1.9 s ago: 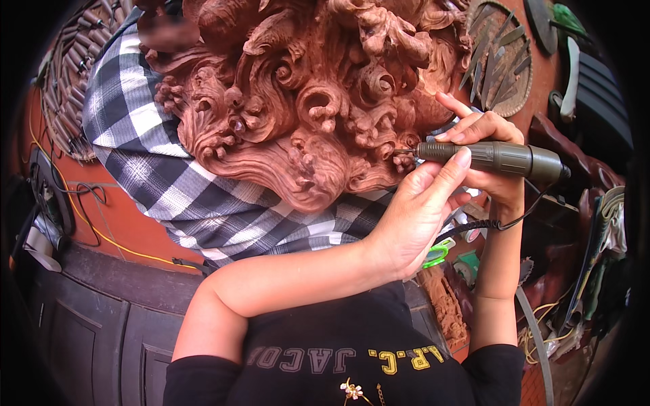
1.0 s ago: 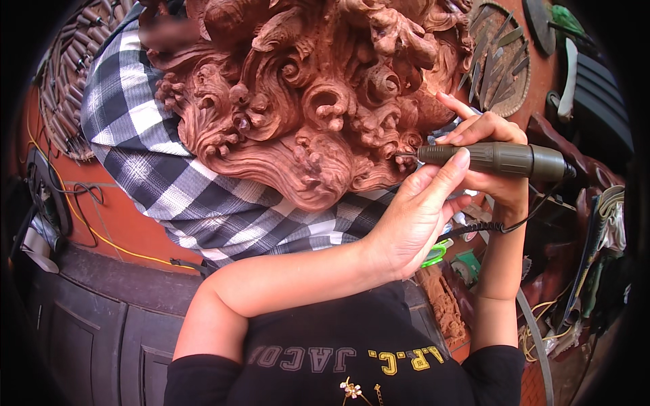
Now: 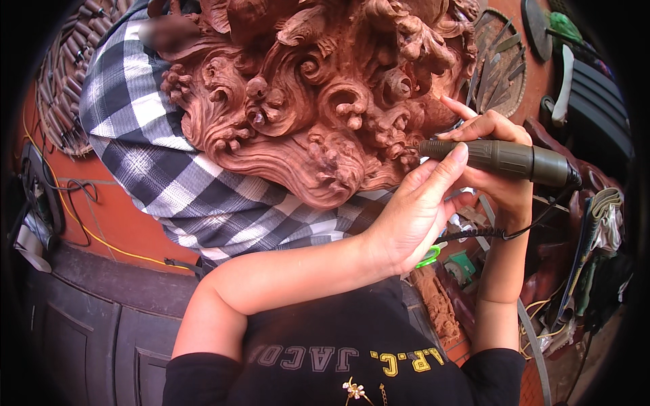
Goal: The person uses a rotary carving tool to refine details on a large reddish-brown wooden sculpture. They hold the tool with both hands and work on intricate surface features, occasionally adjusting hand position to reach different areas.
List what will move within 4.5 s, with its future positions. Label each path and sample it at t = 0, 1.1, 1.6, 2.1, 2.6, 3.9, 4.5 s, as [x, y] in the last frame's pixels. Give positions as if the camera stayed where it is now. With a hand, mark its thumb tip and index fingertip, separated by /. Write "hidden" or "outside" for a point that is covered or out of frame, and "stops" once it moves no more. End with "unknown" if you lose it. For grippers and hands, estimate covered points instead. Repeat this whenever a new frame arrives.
olive-green rotary carving tool: [497, 157] [496, 155] [496, 161] [486, 201] [481, 198] [467, 244] [484, 231]
left hand: [452, 148]/[471, 147] [442, 138]/[469, 143] [442, 144]/[469, 144] [452, 179]/[468, 183] [442, 178]/[459, 172] [446, 222]/[437, 234] [446, 196]/[455, 202]
right hand: [452, 160]/[457, 141] [447, 154]/[459, 139] [445, 156]/[459, 143] [445, 197]/[463, 178] [438, 191]/[453, 172] [424, 192]/[445, 195] [422, 188]/[444, 181]

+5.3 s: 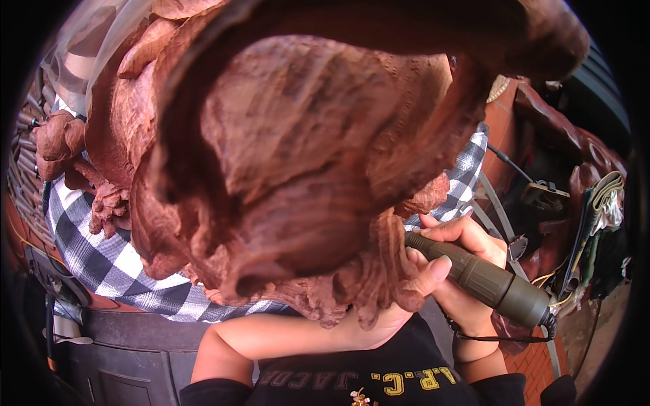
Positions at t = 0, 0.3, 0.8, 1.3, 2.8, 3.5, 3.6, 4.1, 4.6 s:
olive-green rotary carving tool: [477, 278] [476, 280] [472, 279] [473, 272] [460, 284] [443, 288] [436, 291] [437, 288] [434, 300]
left hand: [442, 258]/[443, 257] [434, 265]/[435, 260] [430, 267]/[434, 246] [432, 255]/[445, 243] [431, 259]/[434, 267] [422, 278]/[422, 258] [417, 282]/[416, 261] [422, 279]/[420, 255] [409, 258]/[426, 257]
right hand: [407, 255]/[426, 245] [407, 257]/[427, 245] [408, 257]/[426, 248] [406, 253]/[422, 243] [402, 255]/[420, 248] [397, 259]/[414, 250] [395, 260]/[412, 255] [399, 259]/[414, 249] [397, 259]/[422, 256]

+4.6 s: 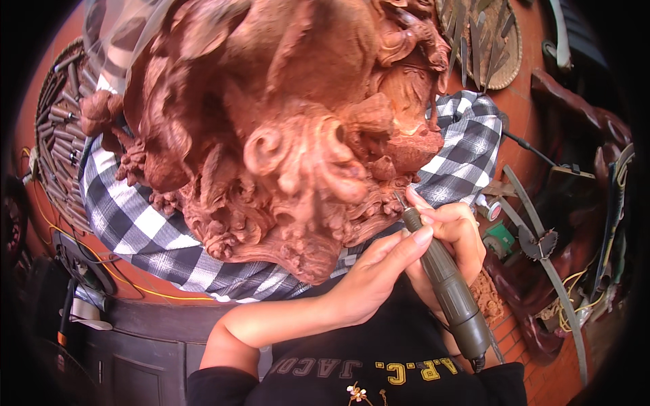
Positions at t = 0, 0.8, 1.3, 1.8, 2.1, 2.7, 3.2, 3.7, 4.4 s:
olive-green rotary carving tool: [446, 280] [460, 274] [473, 264] [472, 268] [483, 262] [497, 255] [496, 277] [494, 259] [496, 258]
left hand: [416, 232]/[439, 237] [424, 227]/[453, 235] [437, 225]/[457, 245] [429, 225]/[458, 233] [419, 210]/[458, 215] [422, 218]/[462, 220] [440, 242]/[460, 248] [429, 227]/[458, 223] [427, 224]/[454, 212]
right hand: [402, 233]/[427, 227] [408, 229]/[432, 230] [418, 232]/[439, 225] [412, 232]/[440, 226] [409, 228]/[442, 218] [407, 231]/[450, 215] [427, 227]/[445, 214] [422, 222]/[434, 206] [424, 216]/[440, 208]

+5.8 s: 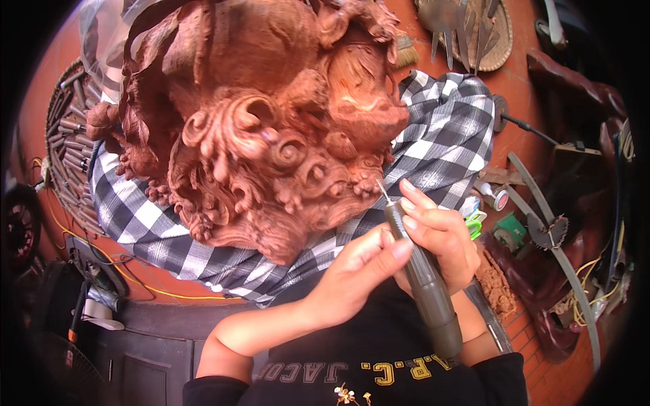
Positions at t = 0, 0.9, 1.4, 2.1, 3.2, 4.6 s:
olive-green rotary carving tool: [424, 279] [465, 122] [457, 118] [480, 161] [474, 105] [459, 109]
left hand: [401, 249]/[417, 251] [443, 251]/[431, 186] [445, 239]/[415, 163] [431, 240]/[433, 180] [440, 227]/[394, 154] [433, 223]/[390, 151]
right hand: [380, 241]/[404, 219] [394, 172]/[407, 148] [381, 168]/[399, 138] [433, 174]/[436, 150] [402, 147]/[416, 129] [392, 145]/[408, 127]

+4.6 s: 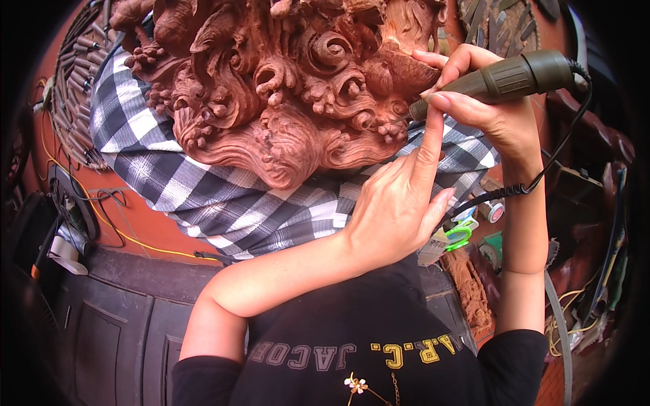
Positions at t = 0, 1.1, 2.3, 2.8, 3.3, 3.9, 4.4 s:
olive-green rotary carving tool: [495, 83] [493, 85] [493, 80] [521, 123] [501, 127] [501, 118] [498, 112]
left hand: [446, 198]/[424, 106] [447, 193]/[420, 98] [449, 195]/[415, 98] [453, 208]/[449, 116] [442, 217]/[426, 126] [441, 213]/[421, 119] [440, 209]/[414, 112]
right hand: [428, 98]/[445, 88] [425, 95]/[440, 85] [420, 91]/[439, 83] [468, 121]/[480, 108] [438, 129]/[450, 114] [434, 121]/[446, 110] [425, 118]/[439, 106]

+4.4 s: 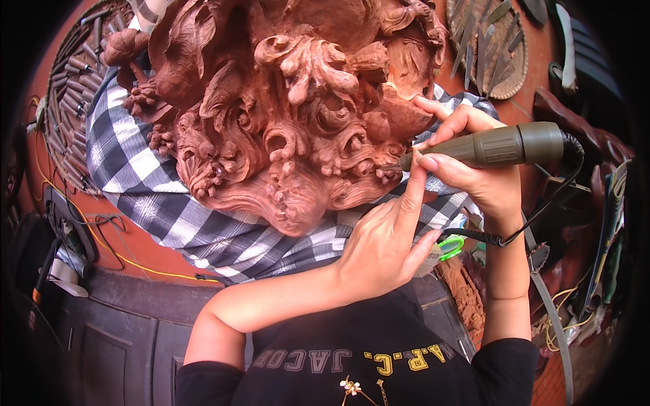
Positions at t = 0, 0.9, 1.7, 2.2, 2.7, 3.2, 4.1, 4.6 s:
olive-green rotary carving tool: [486, 148] [464, 188] [480, 229] [462, 238] [452, 188] [441, 183] [448, 165] [448, 167]
left hand: [432, 234]/[407, 152] [415, 229]/[418, 161] [444, 243]/[444, 233] [439, 236]/[433, 237] [420, 253]/[437, 207] [401, 231]/[409, 160] [400, 222]/[404, 150] [399, 224]/[402, 153]
right hand: [418, 161]/[430, 146] [420, 191]/[434, 169] [430, 215]/[450, 200] [413, 214]/[434, 200] [416, 195]/[425, 176] [409, 184]/[411, 167] [417, 164]/[412, 153] [416, 169]/[414, 156]

